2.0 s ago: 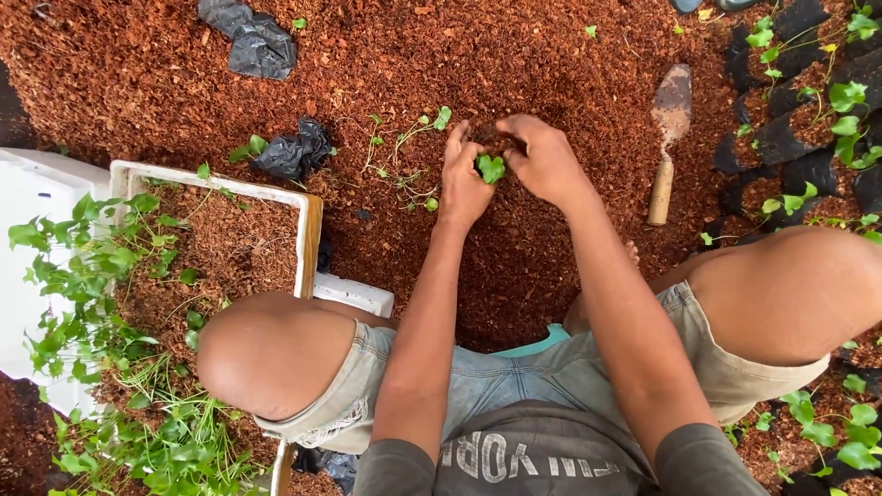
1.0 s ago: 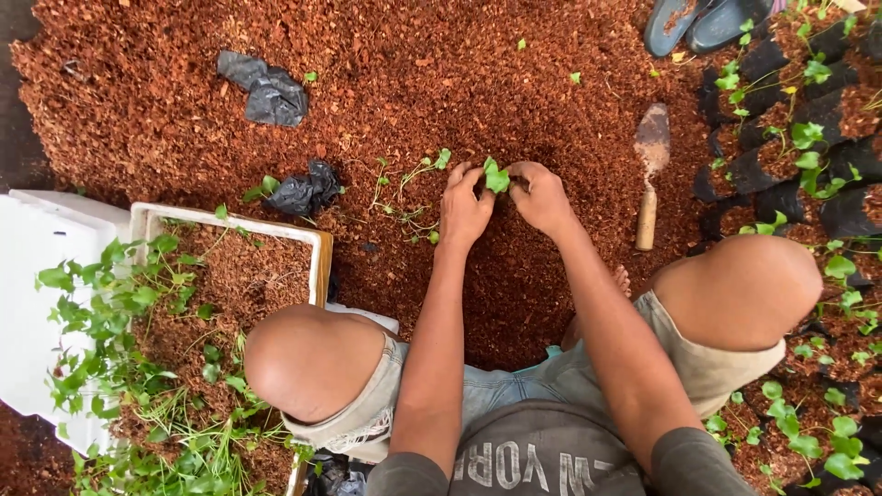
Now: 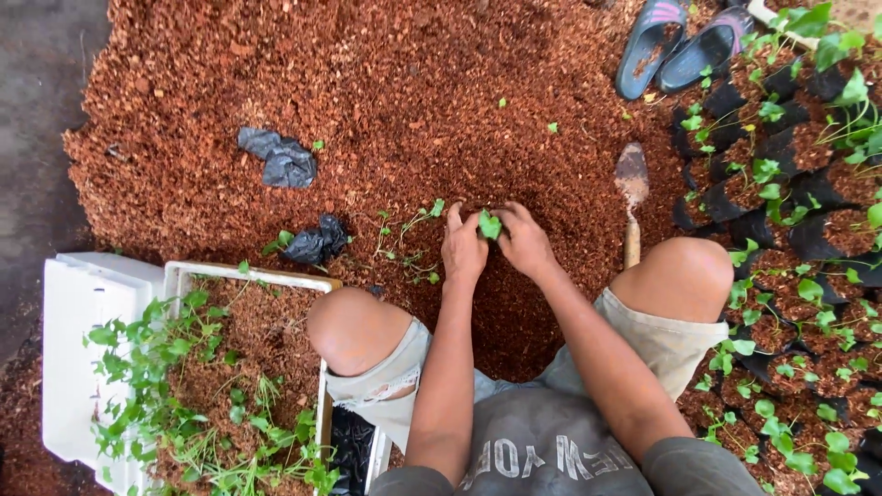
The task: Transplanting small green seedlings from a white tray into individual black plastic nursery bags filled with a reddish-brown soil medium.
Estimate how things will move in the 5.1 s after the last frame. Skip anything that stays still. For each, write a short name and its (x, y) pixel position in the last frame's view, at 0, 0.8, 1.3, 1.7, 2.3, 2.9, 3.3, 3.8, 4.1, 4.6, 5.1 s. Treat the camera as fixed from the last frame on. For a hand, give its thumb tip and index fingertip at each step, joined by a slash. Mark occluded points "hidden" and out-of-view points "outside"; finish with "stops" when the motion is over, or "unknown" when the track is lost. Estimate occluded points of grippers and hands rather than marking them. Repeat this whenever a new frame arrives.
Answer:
left hand: (482, 230)/(485, 217) (475, 238)/(472, 230) (479, 238)/(477, 226) (482, 229)/(477, 222) (490, 229)/(491, 217) (481, 236)/(471, 200) (469, 228)/(468, 206) (469, 233)/(462, 205) (471, 233)/(471, 213) (492, 230)/(486, 221) (490, 229)/(489, 225)
right hand: (499, 234)/(494, 214) (499, 237)/(498, 224) (521, 250)/(518, 234) (513, 243)/(513, 230) (499, 238)/(494, 222) (515, 227)/(510, 206) (505, 252)/(510, 219) (504, 249)/(515, 237) (506, 268)/(509, 245) (517, 238)/(514, 227) (501, 223)/(493, 212)

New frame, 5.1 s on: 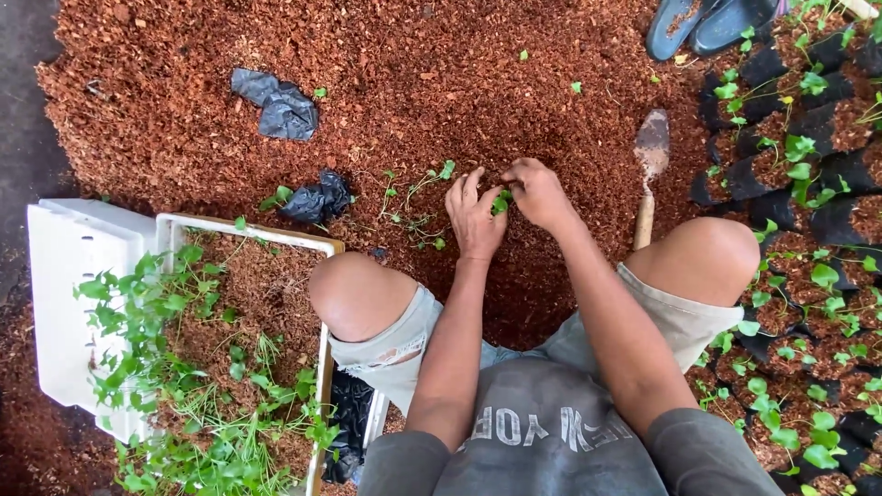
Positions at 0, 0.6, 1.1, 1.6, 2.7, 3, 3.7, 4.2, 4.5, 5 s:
black nursery bag with green seedling: (498, 197) (502, 191) (503, 192) (494, 196) (495, 194) (499, 194) (537, 178) outside outside outside
left hand: (501, 197)/(500, 192) (496, 201)/(488, 165) (493, 201)/(484, 165) (493, 192)/(480, 166) (490, 193)/(478, 168) (483, 191)/(469, 164) (487, 173)/(477, 156) (498, 187)/(494, 175) (509, 197)/(511, 185) (519, 213)/(527, 203)
right hand: (513, 191)/(505, 179) (506, 199)/(505, 186) (531, 187)/(527, 176) (523, 222)/(520, 213) (503, 205)/(505, 192) (523, 188)/(526, 189) (561, 184)/(561, 179) outside outside outside

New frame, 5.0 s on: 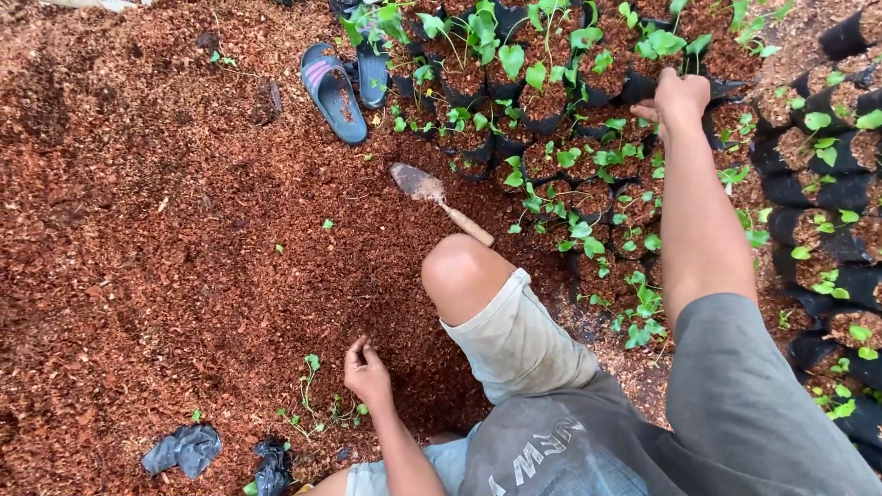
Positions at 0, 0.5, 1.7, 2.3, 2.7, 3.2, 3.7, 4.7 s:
black plastic nursery bag: (197, 449) (197, 449) (197, 449) (197, 449) (197, 449) (184, 453) (157, 423) (292, 359)
left hand: (368, 349)/(365, 338) (371, 347)/(367, 336) (208, 482)/(185, 470) outside (237, 473)/(216, 477) (207, 462)/(202, 459) (116, 470)/(93, 488) (254, 372)/(259, 373)
right hand: (669, 75)/(677, 78) (663, 68)/(663, 71) (335, 261)/(313, 241) (354, 295)/(341, 278) (371, 296)/(357, 282) (373, 287)/(368, 271) (228, 389)/(224, 377) (272, 372)/(299, 356)

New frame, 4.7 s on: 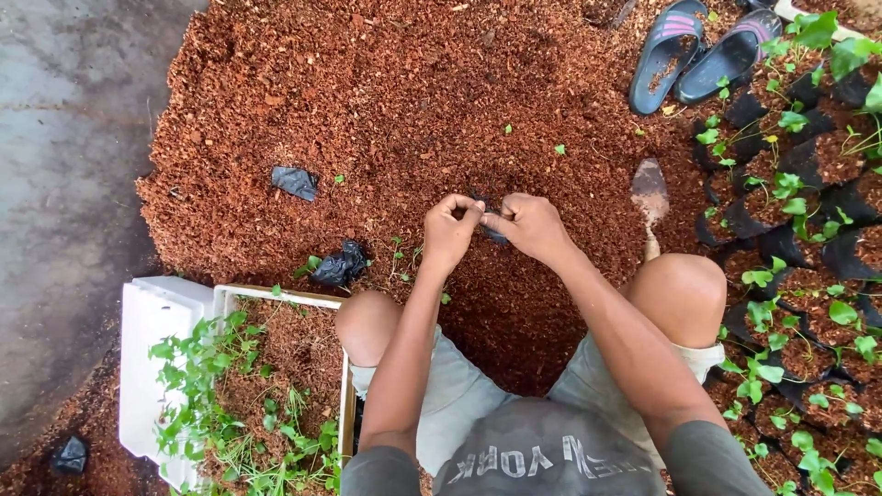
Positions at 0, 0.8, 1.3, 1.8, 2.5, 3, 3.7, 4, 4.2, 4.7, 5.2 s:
black plastic nursery bag: (491, 220) (479, 206) (482, 216) (496, 233) (496, 241) (494, 238) (503, 230) (482, 225) (463, 217) (445, 206) (482, 220)
left hand: (479, 203)/(479, 208) (454, 212)/(451, 210) (482, 224)/(462, 211) (487, 229)/(482, 230) (472, 249)/(466, 231) (488, 243)/(485, 235) (493, 247)/(495, 222) (469, 238)/(469, 226) (447, 233)/(457, 231) (430, 224)/(423, 205) (469, 236)/(465, 206)
right hand: (486, 217)/(515, 227) (498, 204)/(509, 219) (496, 228)/(500, 222) (500, 234)/(500, 216) (514, 240)/(506, 226) (496, 236)/(488, 220) (512, 248)/(499, 227) (498, 224)/(487, 218) (496, 208)/(494, 193) (492, 250)/(495, 226) (521, 281)/(515, 262)

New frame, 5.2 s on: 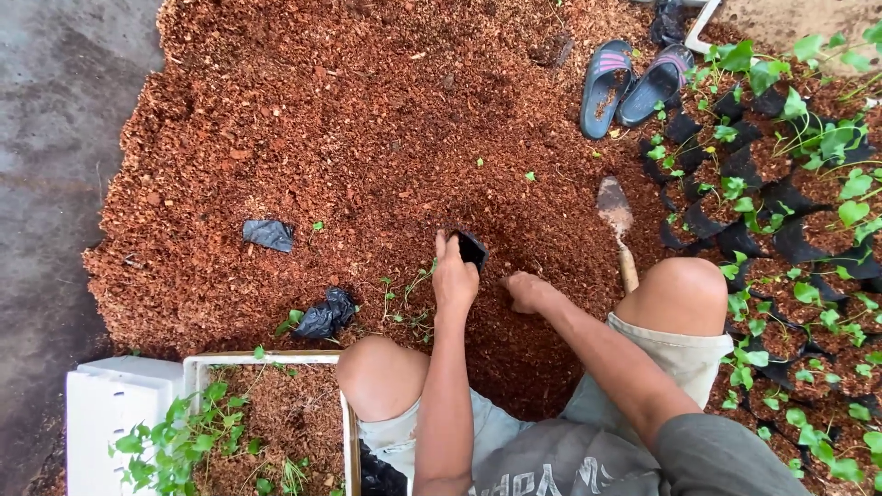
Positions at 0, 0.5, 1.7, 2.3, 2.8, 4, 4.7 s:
black plastic nursery bag: (469, 251) (486, 264) (496, 273) stops
left hand: (464, 267)/(454, 239) (482, 276)/(475, 252) (484, 281)/(484, 260) (478, 280)/(478, 259) (478, 283)/(479, 256) (483, 279)/(483, 260) (482, 278)/(487, 261)
right hand: (512, 305)/(502, 287) (521, 245)/(514, 227) (537, 310)/(531, 285) (504, 272)/(492, 254) (499, 297)/(485, 274) (505, 270)/(506, 255) (498, 274)/(511, 277)

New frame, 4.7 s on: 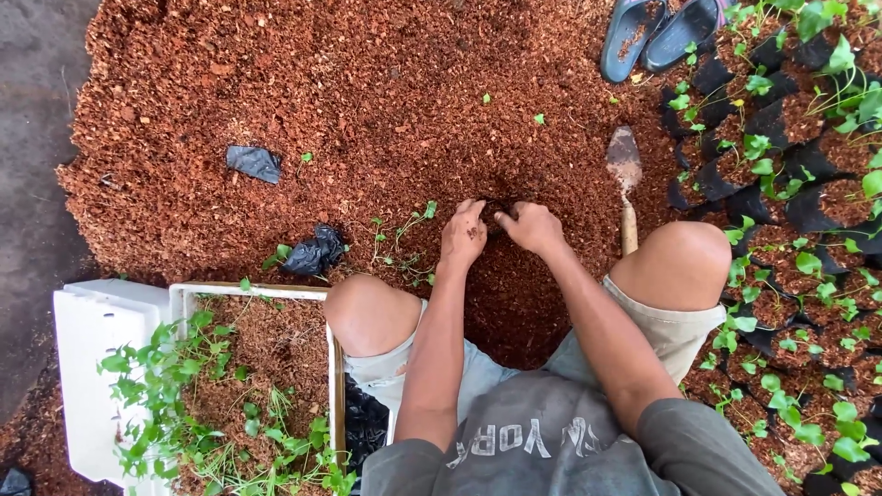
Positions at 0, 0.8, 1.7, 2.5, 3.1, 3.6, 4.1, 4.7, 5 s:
left hand: (477, 224)/(484, 206) (474, 230)/(480, 214) (478, 222)/(483, 208) (504, 211)/(494, 196) (485, 205)/(482, 206) (459, 197)/(460, 199) (451, 198)/(451, 199) (162, 389)/(153, 386) outside
right hand: (494, 221)/(508, 225) (554, 200)/(547, 194) (543, 186)/(546, 191) (523, 174)/(503, 195) (550, 155)/(495, 179) (568, 152)/(503, 169) (528, 169)/(532, 151) (518, 178)/(515, 175) (523, 192)/(516, 189)

